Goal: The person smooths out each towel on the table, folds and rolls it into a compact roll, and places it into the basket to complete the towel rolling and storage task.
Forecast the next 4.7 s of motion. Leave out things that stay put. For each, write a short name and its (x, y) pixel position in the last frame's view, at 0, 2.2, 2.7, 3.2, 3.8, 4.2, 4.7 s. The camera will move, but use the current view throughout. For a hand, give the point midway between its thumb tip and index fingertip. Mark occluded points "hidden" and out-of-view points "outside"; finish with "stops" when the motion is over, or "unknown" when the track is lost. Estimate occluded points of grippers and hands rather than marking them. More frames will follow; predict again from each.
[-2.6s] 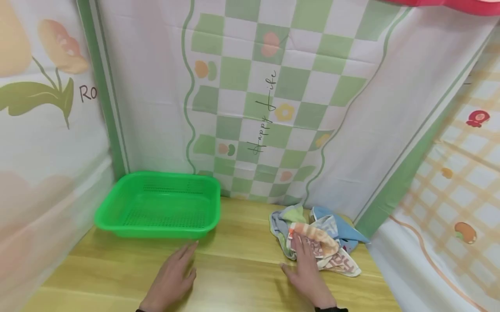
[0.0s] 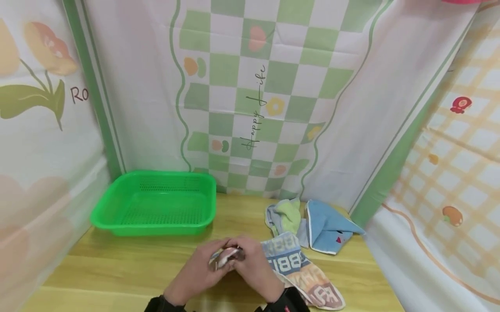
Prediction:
striped RABBIT-print towel: (291, 267) (237, 275) (230, 271) (231, 272) (239, 274) (239, 274) (243, 268)
left hand: (241, 253) (192, 273) (191, 264) (186, 247) (186, 249) (183, 254) (186, 244)
right hand: (234, 253) (319, 291) (294, 258) (293, 261) (306, 261) (303, 259) (316, 237)

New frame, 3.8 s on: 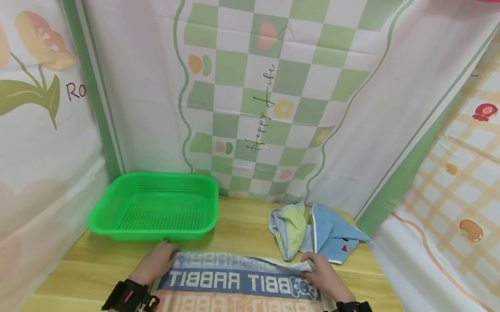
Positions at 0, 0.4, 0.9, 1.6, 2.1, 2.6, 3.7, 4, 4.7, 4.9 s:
striped RABBIT-print towel: (241, 285) (241, 286) (245, 279) (246, 280) (246, 273) (243, 270) (244, 272) (245, 274) stops
left hand: (186, 256) (182, 262) (186, 250) (190, 259) (186, 236) (182, 257) (181, 292) (187, 283) (195, 262) (194, 263)
right hand: (311, 272) (308, 270) (322, 246) (315, 260) (322, 241) (318, 265) (316, 302) (316, 289) (323, 271) (323, 266)

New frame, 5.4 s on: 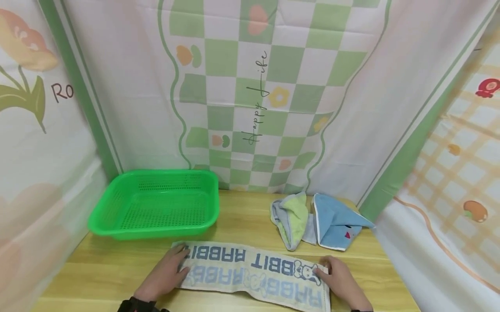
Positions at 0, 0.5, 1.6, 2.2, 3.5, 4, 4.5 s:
striped RABBIT-print towel: (252, 271) (255, 271) (271, 271) (273, 270) (249, 266) (243, 262) (235, 266)
left hand: (197, 261) (197, 264) (215, 263) (231, 259) (252, 260) (231, 245) (208, 258)
right hand: (326, 267) (330, 257) (356, 259) (346, 245) (247, 248) (260, 253) (261, 273)

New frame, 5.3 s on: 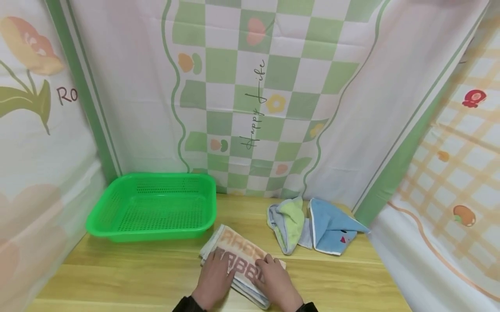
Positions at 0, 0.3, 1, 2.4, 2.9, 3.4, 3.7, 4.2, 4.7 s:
striped RABBIT-print towel: (241, 262) (244, 261) (244, 260) (242, 247) (242, 246) (243, 244) (243, 243) (242, 243) (238, 238)
left hand: (239, 265) (240, 256) (243, 249) (245, 278) unknown
right hand: (261, 275) (265, 281) (256, 290) (240, 284) unknown

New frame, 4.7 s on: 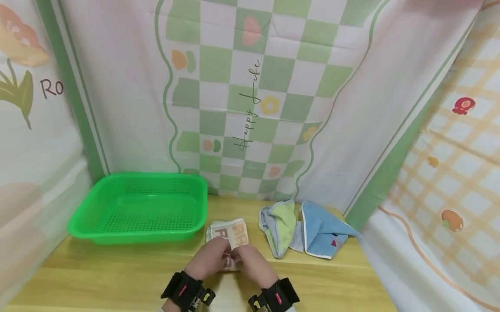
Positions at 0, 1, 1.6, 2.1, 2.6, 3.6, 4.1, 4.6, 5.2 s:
striped RABBIT-print towel: (229, 241) (228, 249) (230, 259) (232, 255) (232, 261) (214, 227) (174, 194) (185, 205) (189, 208)
left hand: (235, 262) (234, 265) (233, 268) (237, 261) (238, 262) (213, 235) (177, 200) (186, 206) (196, 214)
right hand: (242, 266) (243, 270) (241, 263) (242, 259) (240, 255) (229, 220) (215, 219) (208, 226) (208, 226)

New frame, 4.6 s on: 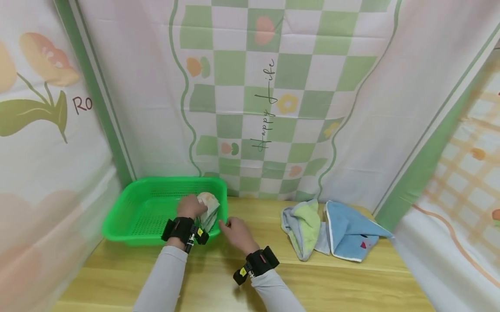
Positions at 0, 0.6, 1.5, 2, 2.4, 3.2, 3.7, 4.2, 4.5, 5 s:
green and grey towel: (303, 227) (303, 227) (303, 227) (303, 222) (280, 224) (275, 238) (274, 258) (269, 266) (269, 268) (268, 264)
left hand: (208, 210) (218, 217) (262, 222) (274, 236) (274, 229) (257, 209) (283, 226) (276, 228) (273, 227) (254, 221)
right hand: (230, 229) (230, 229) (291, 225) (302, 234) (291, 220) (319, 217) (286, 228) (285, 245) (285, 243) (296, 235)

